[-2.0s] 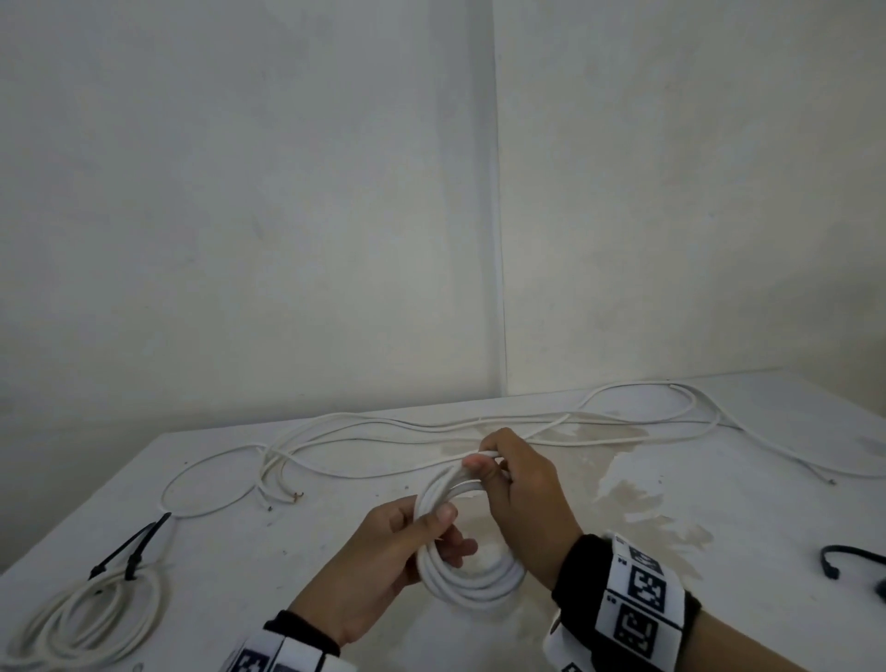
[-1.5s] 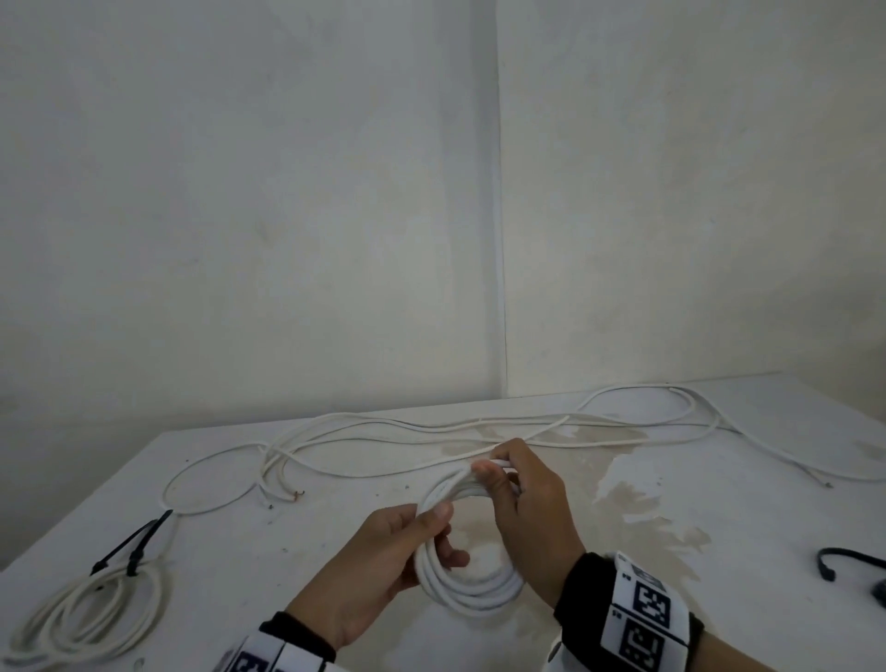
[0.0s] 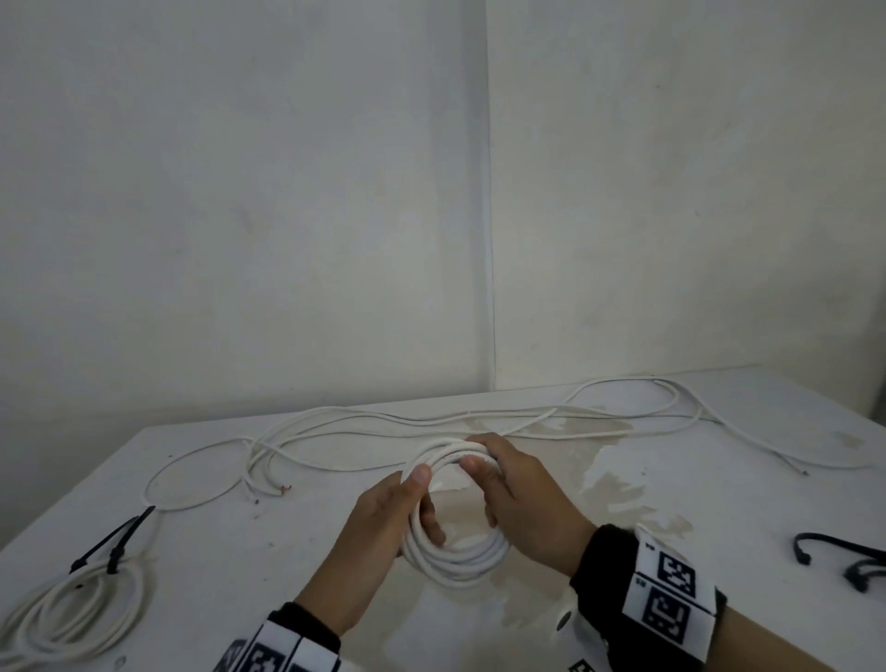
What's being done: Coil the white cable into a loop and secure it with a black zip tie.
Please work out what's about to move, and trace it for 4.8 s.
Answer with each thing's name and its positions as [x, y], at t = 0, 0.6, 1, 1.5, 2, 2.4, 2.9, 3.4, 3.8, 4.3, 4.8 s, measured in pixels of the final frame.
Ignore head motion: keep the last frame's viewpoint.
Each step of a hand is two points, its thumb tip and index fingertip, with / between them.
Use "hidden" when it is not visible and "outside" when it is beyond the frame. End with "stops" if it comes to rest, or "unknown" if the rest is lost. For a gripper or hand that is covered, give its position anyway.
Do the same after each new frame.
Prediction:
white cable: [454, 515] [521, 526] [555, 528] [598, 523] [651, 541] [703, 544] [739, 553] [706, 538] [657, 522] [531, 489] [515, 513]
black zip tie: [838, 542] [838, 542] [838, 542] [838, 542] [838, 542] [838, 542] outside outside outside [618, 515] [538, 470]
left hand: [424, 467]/[436, 514] [506, 449]/[504, 489] [536, 445]/[536, 490] [577, 433]/[574, 480] [630, 454]/[619, 502] [677, 461]/[664, 501] [712, 472]/[699, 514] [679, 464]/[670, 503] [627, 448]/[618, 491] [497, 433]/[497, 473] [490, 448]/[502, 478]
right hand: [459, 451]/[453, 452] [506, 455]/[497, 453] [557, 426]/[530, 456] [600, 431]/[594, 462] [669, 453]/[637, 443] [853, 488]/[852, 492] outside [876, 533]/[859, 527] [814, 475]/[812, 485] [588, 526]/[584, 518] [523, 480]/[557, 478]

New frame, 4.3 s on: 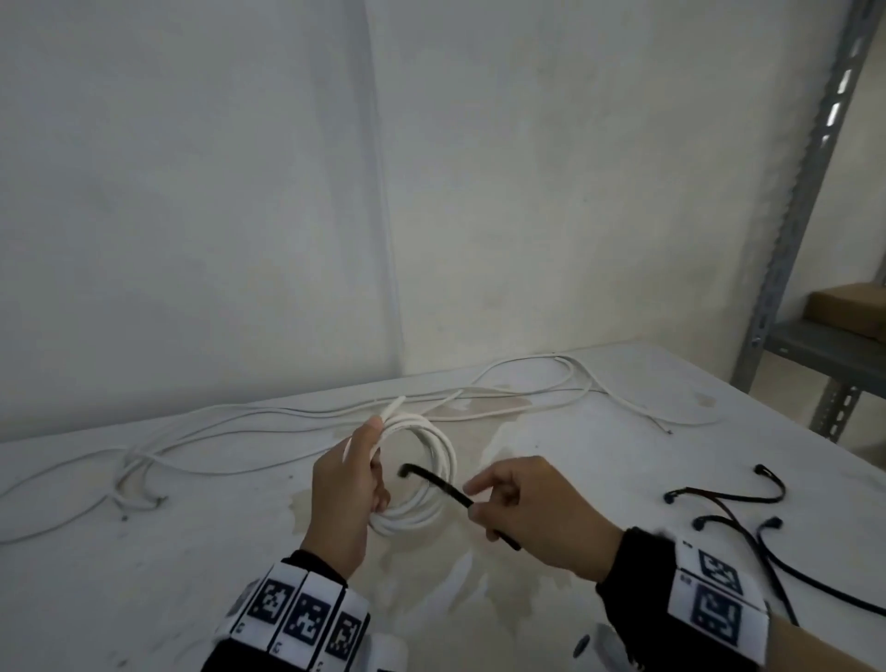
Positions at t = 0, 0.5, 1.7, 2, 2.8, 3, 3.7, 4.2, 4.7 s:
white cable: [411, 474] [392, 500] [402, 517] [405, 522] [361, 509] [363, 508] [365, 525] [371, 526] [386, 539]
black zip tie: [457, 495] [395, 457] [394, 451] [395, 453] [350, 437] [346, 418] [354, 454] [374, 419] [379, 426]
left hand: [378, 420]/[376, 461] [369, 437]/[378, 467] [368, 426]/[394, 452] [368, 427]/[393, 457] [331, 418]/[354, 429] [339, 421]/[359, 422] [341, 445]/[361, 443] [364, 436]/[378, 446] [380, 454]/[392, 460]
right hand: [465, 505]/[462, 497] [398, 467]/[429, 461] [387, 448]/[397, 474] [388, 452]/[398, 473] [342, 452]/[349, 461] [349, 434]/[354, 450] [336, 421]/[329, 436] [363, 373]/[358, 401] [360, 410]/[370, 436]

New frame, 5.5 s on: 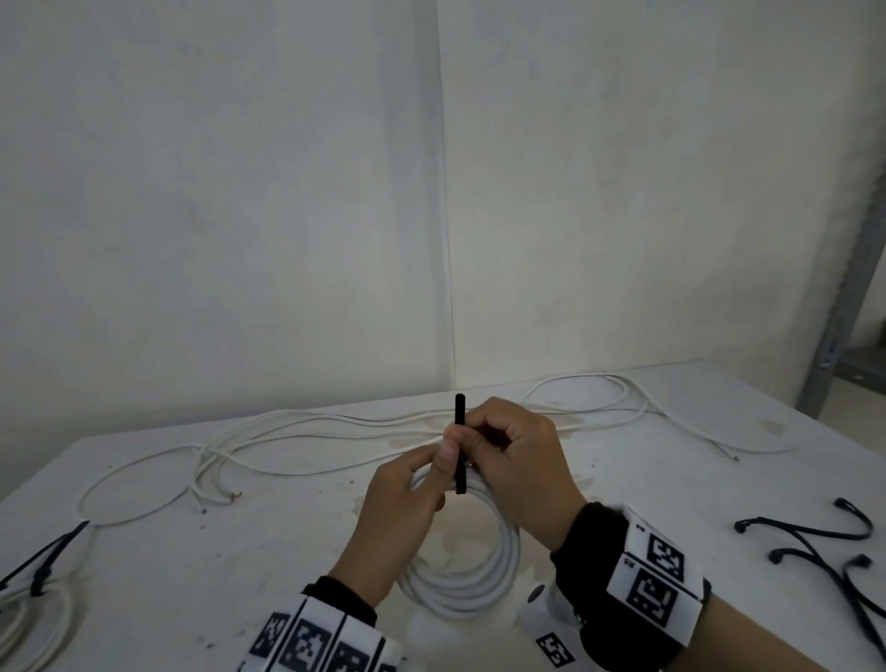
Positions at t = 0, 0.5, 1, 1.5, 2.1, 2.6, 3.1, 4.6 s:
white cable: [461, 547] [462, 534] [434, 540] [411, 499] [357, 502] [285, 539] [176, 568] [58, 617]
black zip tie: [460, 442] [471, 422] [434, 428] [409, 407] [362, 412] [289, 446] [189, 477] [95, 551]
left hand: [454, 437]/[476, 463] [468, 437]/[486, 453] [438, 440]/[451, 465] [387, 472]/[398, 482] [327, 451]/[334, 485] [232, 514]/[254, 520] [121, 550]/[136, 563] [114, 477]/[111, 476]
right hand: [446, 427]/[456, 444] [457, 400]/[474, 426] [438, 426]/[440, 437] [418, 434]/[421, 457] [374, 452]/[364, 462] [316, 473]/[289, 484] [209, 511]/[218, 492] [313, 467]/[330, 452]

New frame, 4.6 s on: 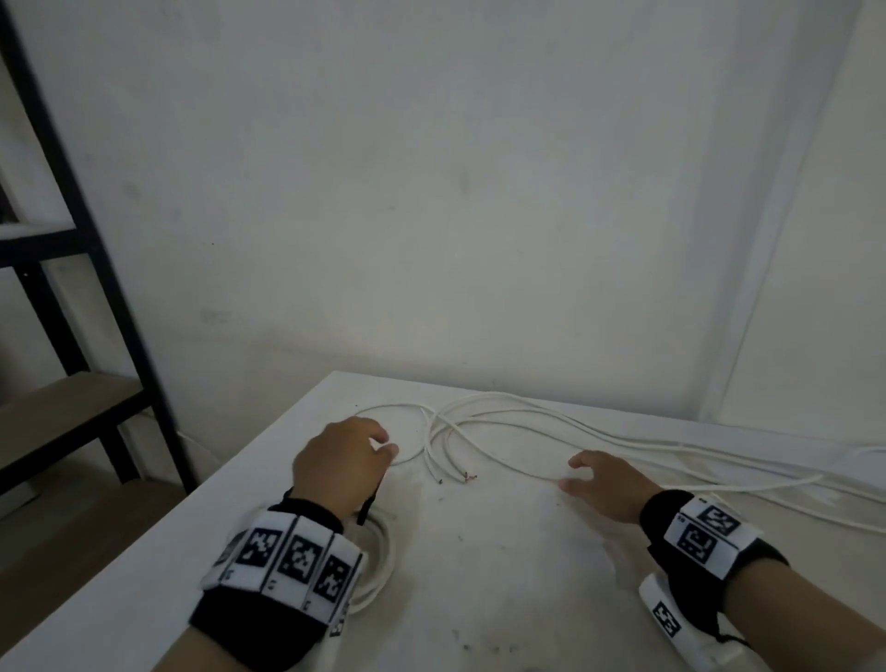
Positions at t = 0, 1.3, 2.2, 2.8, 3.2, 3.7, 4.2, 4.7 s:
white cable: [644, 446] [569, 352] [701, 509] [733, 587] [733, 597] [727, 562] [751, 558] [760, 529]
left hand: [395, 435]/[387, 430] [480, 351]/[494, 353] [697, 446]/[734, 493] [775, 523]/[819, 591] [793, 534]/[811, 585] [769, 516]/[790, 550] [771, 505]/[820, 562] [736, 539]/[757, 527]
right hand: [556, 476]/[567, 460] [656, 386]/[642, 384] [835, 520]/[776, 511] [841, 474]/[819, 487] [788, 520]/[742, 507] [816, 507]/[775, 525] [804, 501]/[808, 556] [837, 474]/[815, 514]

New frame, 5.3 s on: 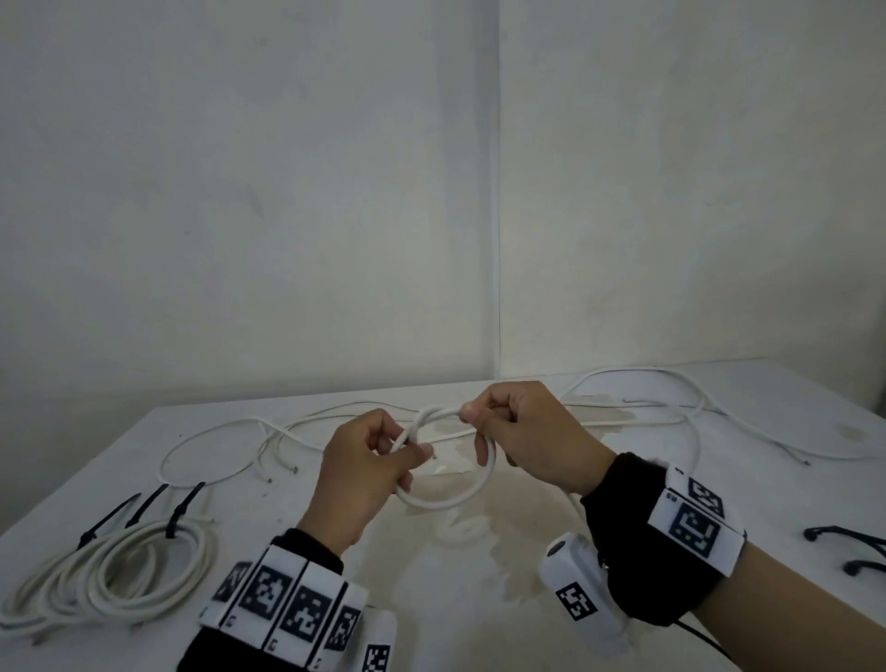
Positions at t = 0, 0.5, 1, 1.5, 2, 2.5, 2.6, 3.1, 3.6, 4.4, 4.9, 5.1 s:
white cable: [444, 457] [438, 443] [449, 455] [447, 448] [407, 433] [378, 434] [378, 433] [409, 434] [440, 463] [360, 404] [357, 402] [383, 417]
left hand: [428, 447]/[400, 451] [412, 424]/[403, 429] [417, 421]/[432, 466] [411, 417]/[419, 457] [371, 396]/[377, 434] [351, 406]/[352, 438] [355, 405]/[355, 438] [397, 409]/[394, 445] [422, 414]/[419, 450] [311, 363]/[316, 399] [317, 361]/[327, 391] [352, 372]/[362, 407]
right hand: [459, 403]/[467, 433] [464, 390]/[467, 417] [474, 393]/[475, 415] [457, 389]/[470, 423] [491, 404]/[492, 421] [511, 456]/[506, 457] [501, 449]/[488, 460] [412, 465]/[406, 464] [439, 403]/[441, 403] [513, 398]/[514, 403] [457, 443]/[464, 454] [427, 460]/[434, 470]

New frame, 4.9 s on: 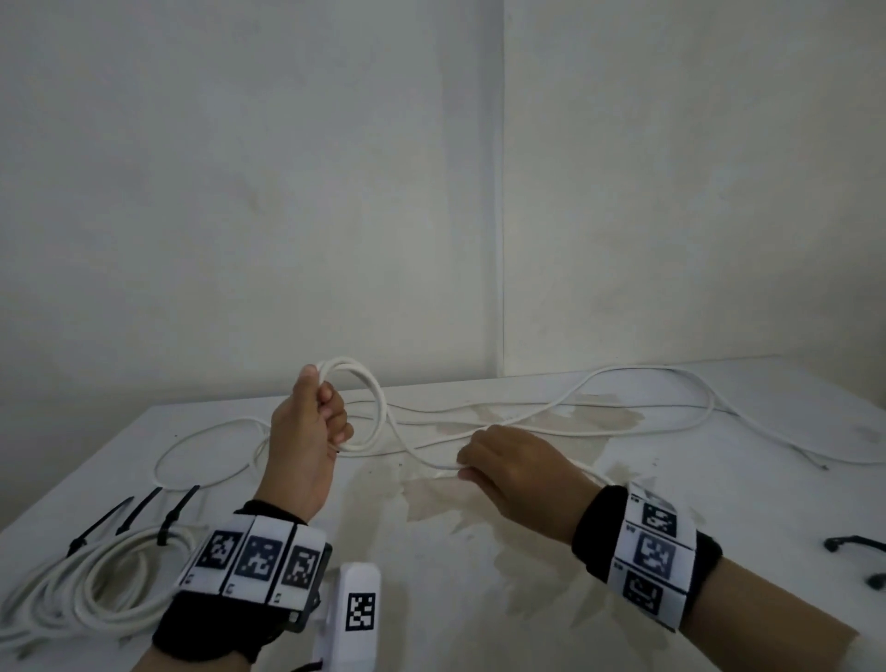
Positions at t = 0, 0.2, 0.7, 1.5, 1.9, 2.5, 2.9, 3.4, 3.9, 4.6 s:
white cable: [354, 406] [382, 422] [434, 463] [462, 483] [463, 484] [455, 479] [469, 476] [427, 458] [443, 452] [447, 459]
left hand: [312, 362]/[323, 395] [350, 375]/[360, 411] [424, 401]/[425, 458] [435, 410]/[433, 462] [434, 422]/[445, 468] [423, 413]/[428, 457] [433, 420]/[439, 464] [392, 401]/[387, 443] [401, 394]/[396, 439] [405, 409]/[404, 455]
right hand: [460, 450]/[467, 460] [428, 470]/[436, 478] [430, 437]/[431, 443] [458, 403]/[464, 443] [458, 403]/[476, 445] [477, 404]/[466, 440] [481, 406]/[488, 437] [521, 427]/[504, 435] [488, 404]/[463, 455] [460, 452]/[451, 440]

